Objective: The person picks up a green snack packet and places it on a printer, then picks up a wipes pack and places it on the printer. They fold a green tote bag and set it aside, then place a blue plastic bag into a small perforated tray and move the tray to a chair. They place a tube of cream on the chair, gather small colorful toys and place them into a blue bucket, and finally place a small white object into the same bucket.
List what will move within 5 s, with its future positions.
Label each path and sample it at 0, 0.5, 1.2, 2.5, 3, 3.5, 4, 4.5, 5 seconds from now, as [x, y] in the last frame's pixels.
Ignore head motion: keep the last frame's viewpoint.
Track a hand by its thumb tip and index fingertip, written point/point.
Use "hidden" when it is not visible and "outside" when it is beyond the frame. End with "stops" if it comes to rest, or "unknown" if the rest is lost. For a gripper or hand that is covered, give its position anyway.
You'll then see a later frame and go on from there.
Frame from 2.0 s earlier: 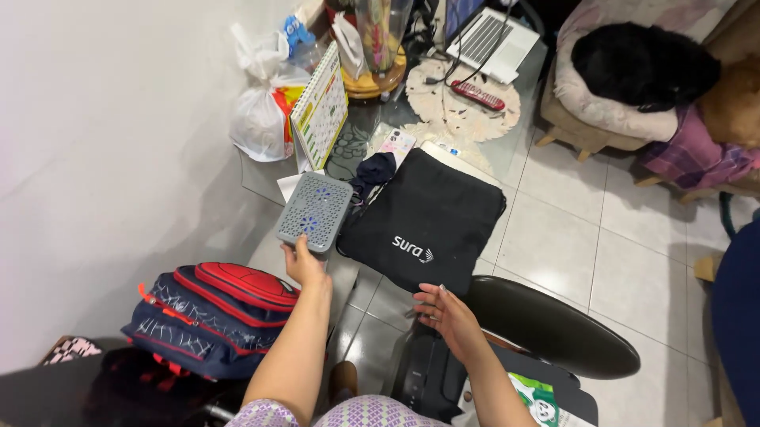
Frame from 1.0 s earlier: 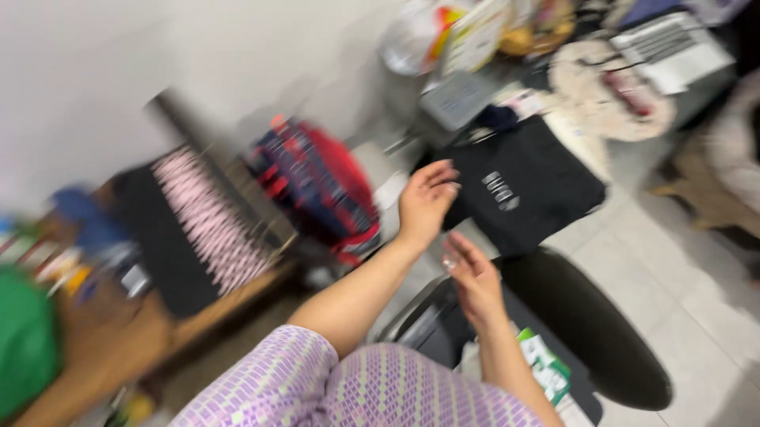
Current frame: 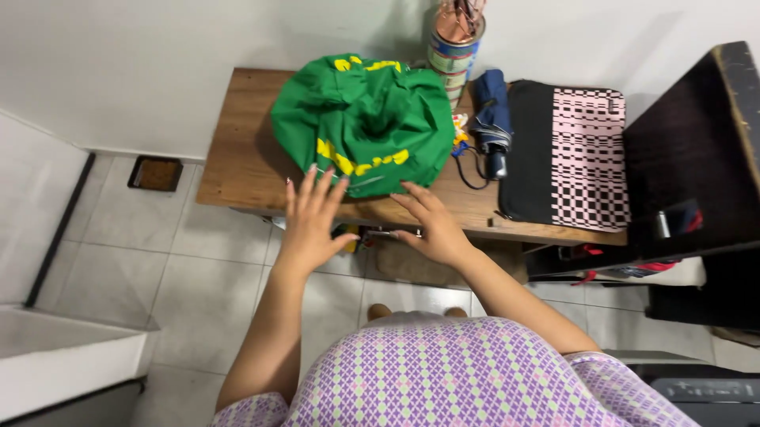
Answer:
green tote bag: [362, 125] [361, 129] [365, 135] outside outside outside outside outside outside
left hand: [354, 237]/[345, 179] [343, 154]/[345, 77] [358, 124]/[362, 66] outside outside outside unknown
right hand: [394, 236]/[391, 196] [370, 160]/[376, 97] [379, 103]/[391, 125] outside outside outside outside outside outside

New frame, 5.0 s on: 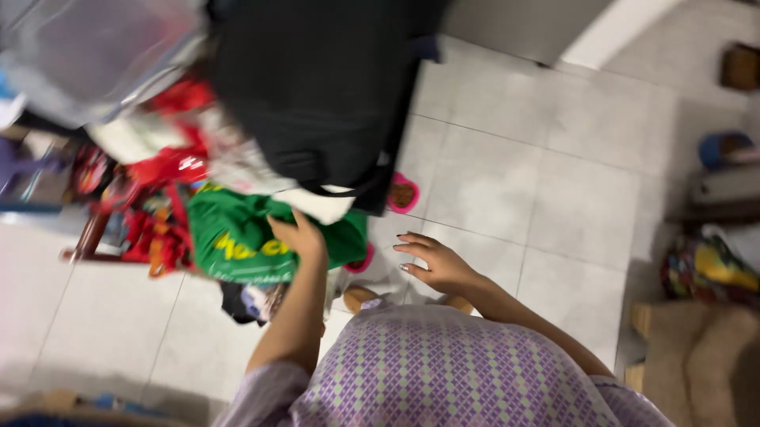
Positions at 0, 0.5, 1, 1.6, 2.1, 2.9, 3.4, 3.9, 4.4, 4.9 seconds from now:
green tote bag: [267, 237] [442, 241] hidden hidden hidden hidden hidden hidden hidden hidden
left hand: [295, 210]/[266, 217] [618, 228]/[626, 211] outside outside outside outside outside outside outside outside
right hand: [405, 269]/[396, 250] [699, 298]/[708, 280] outside outside outside outside outside outside outside outside

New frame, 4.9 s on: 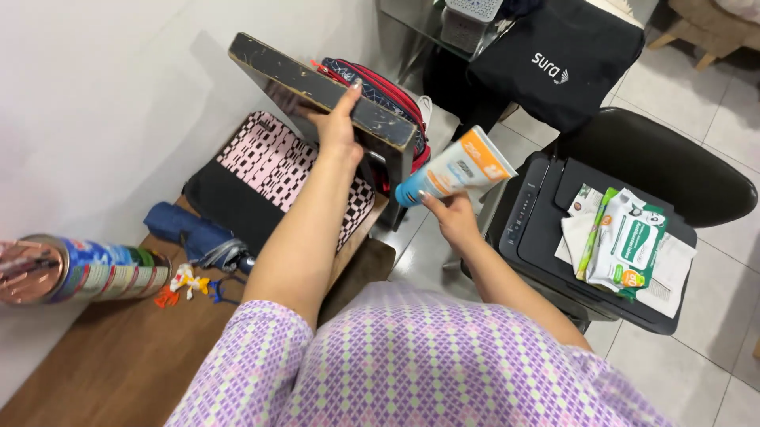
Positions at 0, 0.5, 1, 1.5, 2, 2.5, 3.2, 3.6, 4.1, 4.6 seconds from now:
blue and orange cream tube: [457, 168] [452, 112] [535, 20] outside outside outside outside outside hidden hidden
left hand: [362, 83]/[317, 99] [354, 75]/[288, 37] [424, 70]/[426, 4] [419, 51]/outside [415, 58]/outside [415, 62]/[406, 4] [422, 45]/outside [393, 80]/[387, 75] [194, 316]/[167, 308] [228, 307]/[211, 311]
right hand: [421, 195]/[428, 174] [431, 149]/[447, 120] [503, 39]/[531, 24] [501, 18]/[529, 2] [511, 8]/outside [482, 19]/[508, 4] [487, 20]/outside [414, 39]/outside [249, 309]/[229, 297] [265, 319]/[255, 310]

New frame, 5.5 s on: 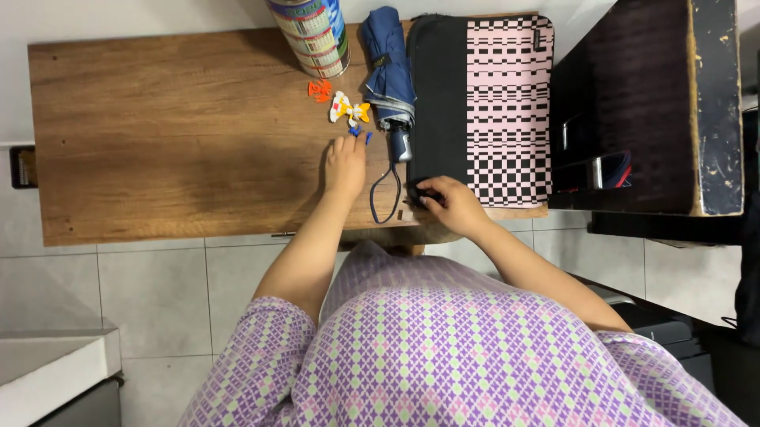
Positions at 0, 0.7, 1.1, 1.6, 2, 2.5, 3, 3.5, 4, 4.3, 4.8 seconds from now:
small blue toy figure: [359, 133] [290, 156] [210, 137] [247, 105] [216, 108] [260, 146] outside outside outside outside outside
small orange toy figure: [319, 90] [319, 90] [293, 101] [255, 116] [223, 129] [265, 161] [384, 404] outside outside outside outside
yellow and white toy figure: [349, 110] [349, 110] [349, 110] [349, 110] [341, 103] [284, 145] [381, 413] outside outside outside outside
left hand: [361, 149]/[364, 136] [277, 153]/[283, 144] [151, 113]/[200, 105] [180, 87]/[238, 81] [134, 77]/[213, 79] [196, 110]/[261, 125] [383, 400]/outside outside outside outside outside
right hand: [424, 200]/[419, 185] [323, 133]/[321, 110] [295, 104]/[294, 93] [199, 134]/[191, 112] [333, 114]/[337, 85] [272, 159]/[272, 149] outside outside outside outside outside

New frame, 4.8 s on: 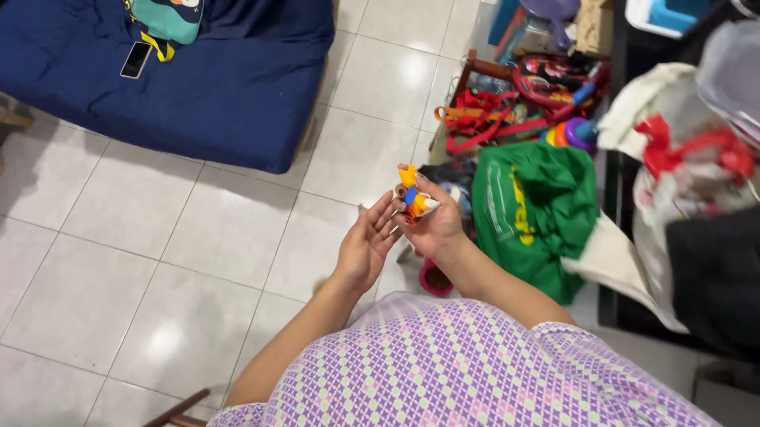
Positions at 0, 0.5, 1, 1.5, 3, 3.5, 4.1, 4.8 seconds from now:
small blue toy figure: [411, 196] [355, 28] outside hidden hidden hidden hidden hidden
small orange toy figure: [412, 217] [350, 51] outside outside hidden hidden hidden hidden
yellow and white toy figure: [417, 196] [361, 34] outside outside hidden hidden hidden hidden
left hand: [364, 210]/[388, 194] [290, 1]/[333, 15] outside outside outside outside outside [442, 167]/[413, 186]
right hand: [418, 175]/[403, 179] [365, 28]/[370, 20] outside outside outside outside outside [227, 121]/[257, 150]

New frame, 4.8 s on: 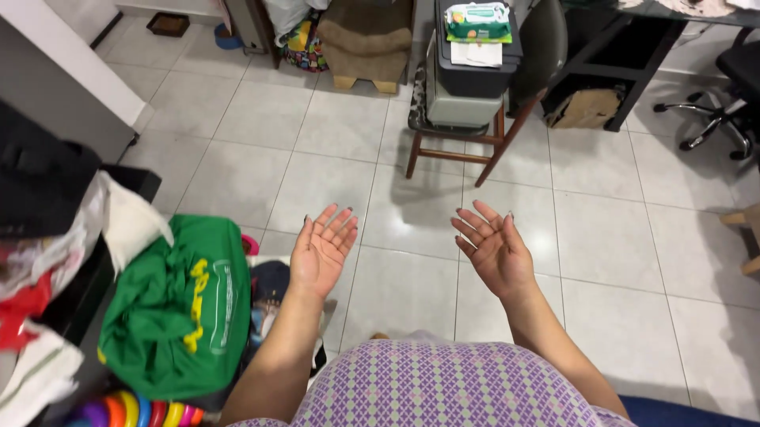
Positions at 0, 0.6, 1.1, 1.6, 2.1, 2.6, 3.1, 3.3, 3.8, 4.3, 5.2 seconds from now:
small brown block: hidden hidden hidden outside outside outside outside outside outside outside [320, 134]
left hand: [307, 218]/[334, 207] [293, 85]/[305, 79] [269, 24]/[279, 22] outside outside outside outside outside outside outside [323, 128]/[326, 126]
right hand: [511, 216]/[476, 205] [476, 84]/[470, 74] outside outside outside outside outside outside outside outside [311, 129]/[315, 143]

